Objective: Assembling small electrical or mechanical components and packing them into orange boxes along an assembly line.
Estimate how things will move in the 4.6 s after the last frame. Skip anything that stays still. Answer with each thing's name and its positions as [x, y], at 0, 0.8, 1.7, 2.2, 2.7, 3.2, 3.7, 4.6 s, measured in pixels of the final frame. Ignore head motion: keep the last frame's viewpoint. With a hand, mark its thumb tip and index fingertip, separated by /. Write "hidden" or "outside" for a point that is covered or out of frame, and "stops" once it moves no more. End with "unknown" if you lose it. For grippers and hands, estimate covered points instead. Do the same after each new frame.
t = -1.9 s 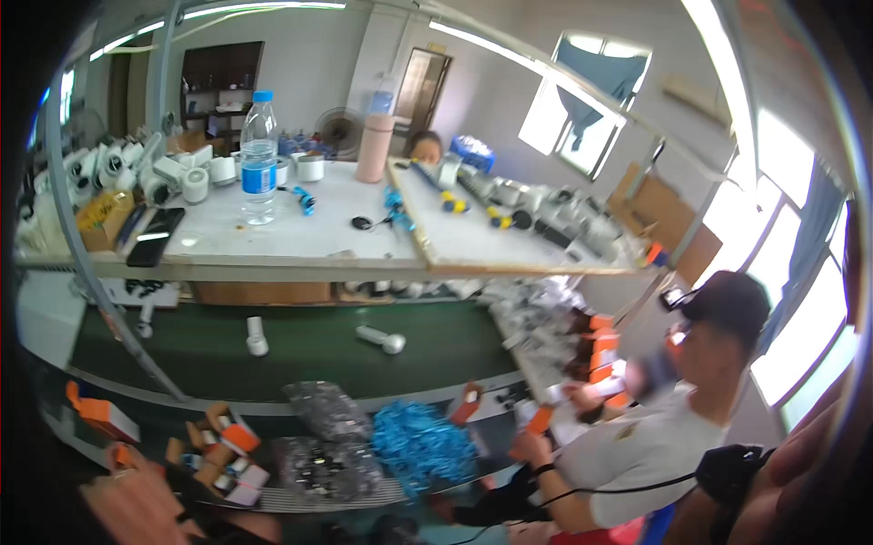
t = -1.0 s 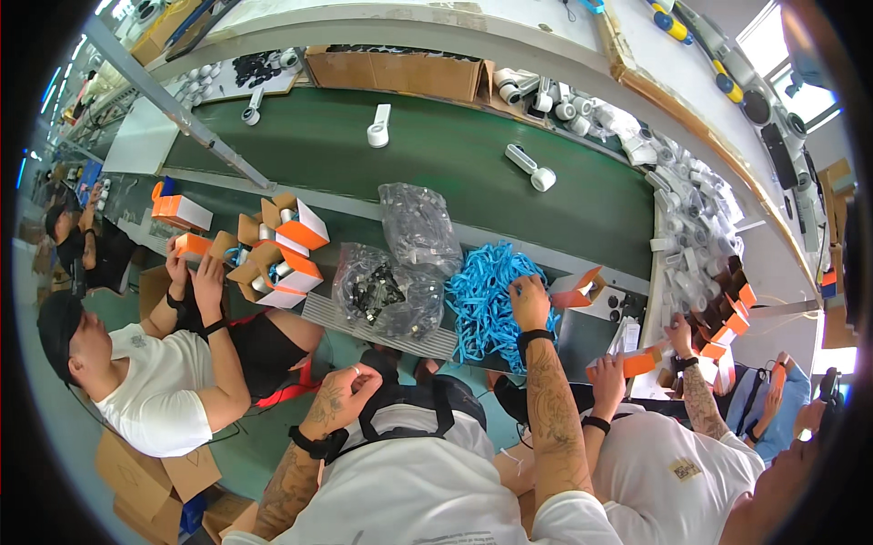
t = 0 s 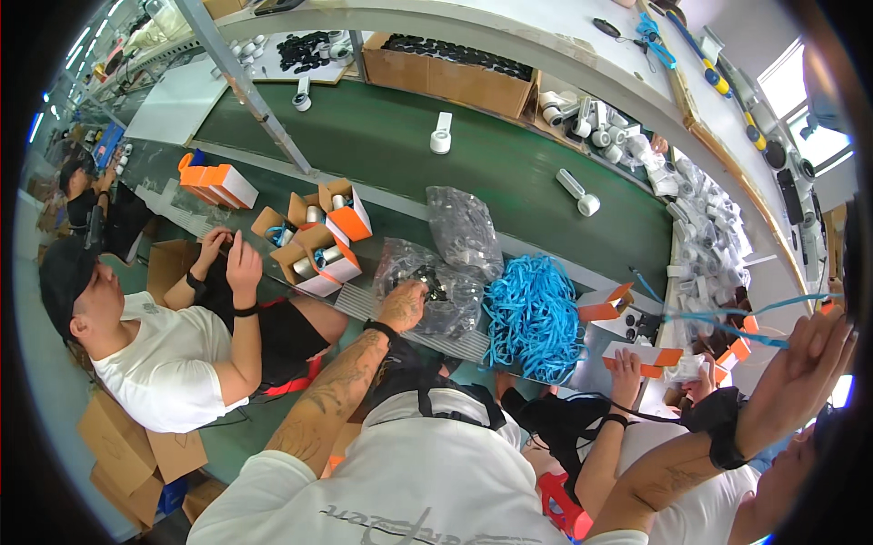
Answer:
blue lanyard strap: [743, 320] hidden [508, 341] [485, 350] [515, 367] [487, 374] [523, 358] [512, 363]
short black USB cable: hidden [437, 295] [495, 326] [458, 333] hidden hidden hidden [526, 366]
left hand: [426, 298]/[427, 294] [441, 312]/[433, 304] [491, 338]/[489, 320] [490, 343]/[485, 329] [506, 376]/[504, 359] [503, 351]/[500, 337] [512, 381]/[516, 364] [506, 364]/[509, 344]
right hand: [837, 333]/[840, 306] [601, 369]/[594, 364] [515, 361]/[522, 350] [488, 379]/[492, 373] [526, 355]/[530, 353] [504, 396]/[499, 390] [527, 364]/[528, 354] [529, 363]/[523, 353]

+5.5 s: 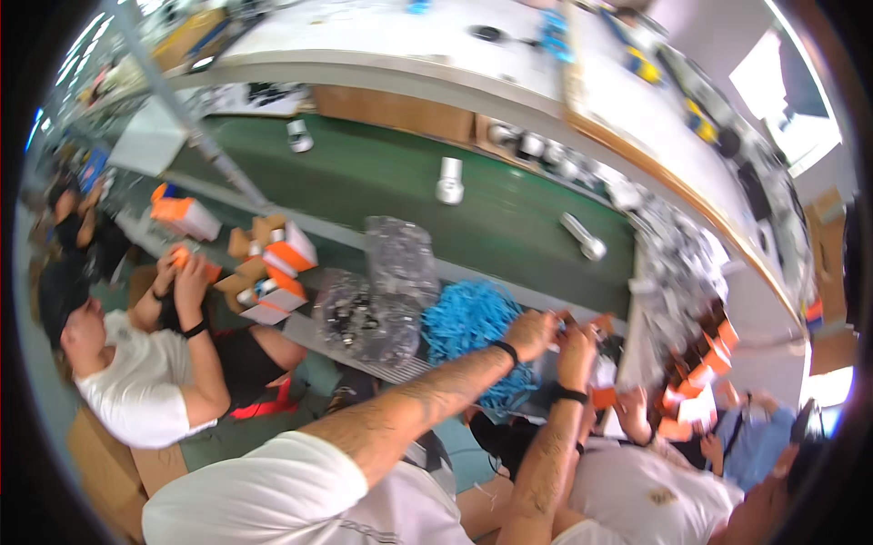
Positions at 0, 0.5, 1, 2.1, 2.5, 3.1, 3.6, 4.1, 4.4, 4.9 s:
orange and white product box: [557, 327] [462, 355] [290, 277] [288, 285] stops
blue lanyard strap: hidden hidden hidden [483, 307] [532, 333] [533, 353] [450, 353] [395, 349] [399, 364] [382, 360]
short black USB cable: hidden hidden hidden hidden [358, 320] [334, 308] [381, 322] [379, 335] [387, 361] [390, 357]
left hand: [565, 335]/[563, 324] [444, 338]/[447, 314] [279, 289]/[278, 289] [352, 331]/[351, 323] [362, 332]/[358, 328] [322, 321]/[328, 318] [355, 333]/[364, 323] [369, 350]/[371, 337] [381, 373]/[385, 351] [377, 369]/[384, 358]
right hand: [569, 341]/[571, 339] [556, 365]/[550, 352] [452, 371]/[451, 360] [489, 306]/[492, 305] [594, 327]/[590, 311] [629, 327]/[622, 304] [499, 378]/[505, 374] [416, 378]/[406, 365] [399, 377]/[408, 368] [392, 385]/[390, 374]

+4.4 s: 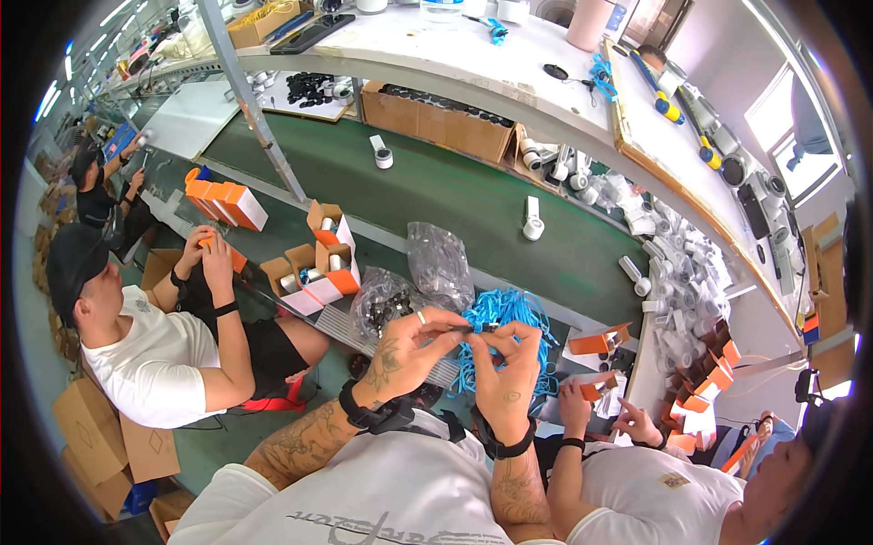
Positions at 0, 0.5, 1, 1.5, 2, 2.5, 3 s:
blue lanyard strap: [477, 331] [463, 327] [456, 351] [461, 366] [442, 368] [466, 382] [466, 379]
short black USB cable: [467, 328] [471, 324] [477, 348] [482, 369] hidden hidden hidden
left hand: [459, 340]/[463, 321] [457, 336]/[461, 328] [449, 349]/[449, 344] [455, 362]/[458, 360] [451, 361]/[447, 354] [459, 372]/[460, 374] [461, 392]/[462, 391]
right hand: [479, 342]/[487, 334] [470, 350]/[473, 336] [468, 360]/[471, 357] [469, 379]/[467, 384] [469, 377]/[467, 372] [472, 392]/[468, 391] [483, 374]/[483, 371]

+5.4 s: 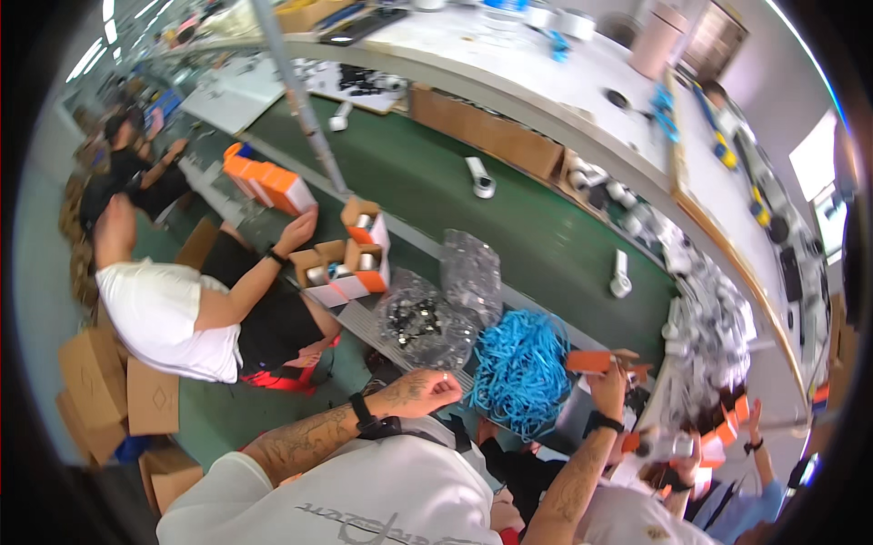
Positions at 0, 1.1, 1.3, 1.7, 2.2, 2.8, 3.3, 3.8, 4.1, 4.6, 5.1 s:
orange and white product box: [595, 362] [387, 231] stops
blue lanyard strap: hidden hidden hidden hidden [546, 359] [571, 326] [678, 383] [555, 387] [548, 392] [496, 353] [492, 371]
short black USB cable: hidden hidden hidden [408, 308] [390, 351] [405, 363] [444, 331] [547, 393] [521, 383] [489, 358] hidden
left hand: [459, 398]/[460, 394] [387, 336]/[385, 331] [402, 320]/[404, 314] [407, 320]/[409, 314] [398, 359]/[396, 352] [404, 374]/[405, 365] [436, 345]/[439, 337] [527, 407]/[538, 390] [504, 395]/[512, 384] [479, 369]/[487, 354] [482, 374]/[493, 366]
right hand: [603, 375]/[610, 365] [387, 240]/[386, 230] [429, 260]/[433, 244] [518, 387]/[521, 388] [543, 358]/[547, 359] [581, 325]/[583, 326] [752, 351]/[746, 338] [569, 379]/[574, 380] [577, 384]/[570, 394] [502, 378]/[505, 364] [502, 391]/[507, 385]

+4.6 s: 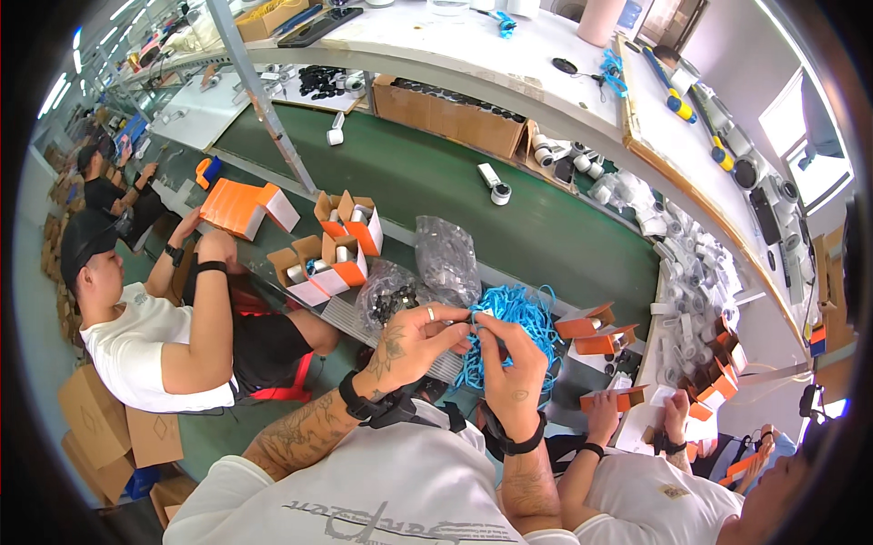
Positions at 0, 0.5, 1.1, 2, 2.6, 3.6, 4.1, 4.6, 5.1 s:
blue lanyard strap: [479, 315] [478, 335] [472, 369] [444, 384] [446, 367] [446, 362] [453, 377] [612, 352] hidden
short black USB cable: [472, 320] hidden hidden hidden hidden [442, 374] [465, 378] [617, 345] hidden
left hand: [464, 333]/[471, 319] [468, 337]/[477, 329] [458, 374]/[463, 371] [456, 369]/[458, 368] [451, 364]/[448, 358] [443, 354]/[441, 351] [442, 382]/[442, 373] [429, 392]/[431, 381] [438, 399]/[437, 387]
right hand: [487, 337]/[488, 322] [490, 355]/[494, 348] [481, 370]/[480, 364] [453, 399]/[455, 399] [458, 380]/[458, 374] [450, 373]/[452, 361] [460, 387]/[462, 372] [617, 362]/[620, 359] [589, 350]/[588, 342]

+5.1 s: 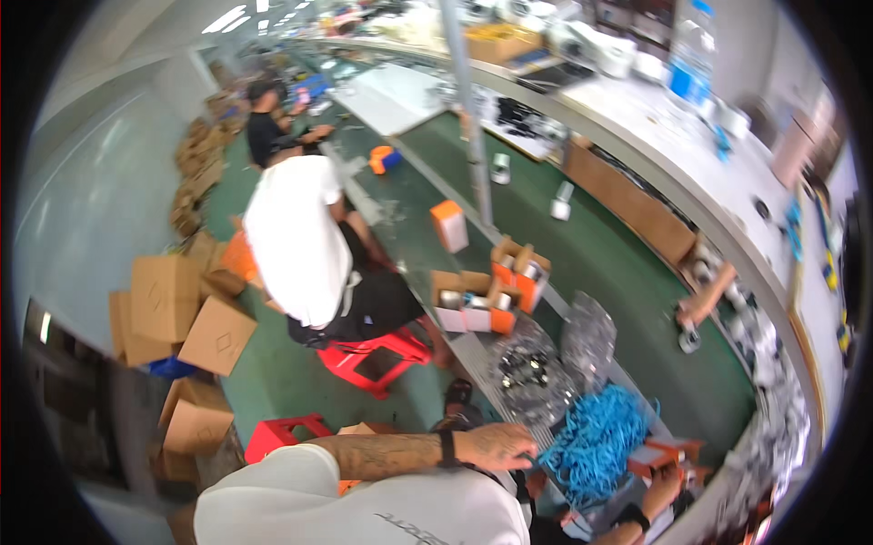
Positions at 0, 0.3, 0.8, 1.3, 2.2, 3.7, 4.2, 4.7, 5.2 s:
orange and white product box: [662, 456] [662, 456] [647, 461] [596, 323] [548, 295] stops
blue lanyard strap: hidden hidden hidden hidden hidden [687, 442] [715, 509] [591, 413] [580, 432]
short black USB cable: hidden hidden hidden hidden hidden [502, 368] [556, 389] [578, 404] [569, 425]
left hand: [531, 469]/[535, 458] [532, 457]/[535, 447] [514, 448]/[519, 436] [467, 402]/[470, 392] [520, 370]/[523, 364] [504, 382]/[506, 372] [555, 409]/[561, 395] [575, 419]/[584, 406] [570, 439]/[578, 423]
right hand: [668, 475]/[672, 468] [663, 473]/[669, 469] [658, 481]/[665, 478] [609, 358]/[612, 351] [581, 370]/[592, 356] [717, 458]/[717, 457] unknown

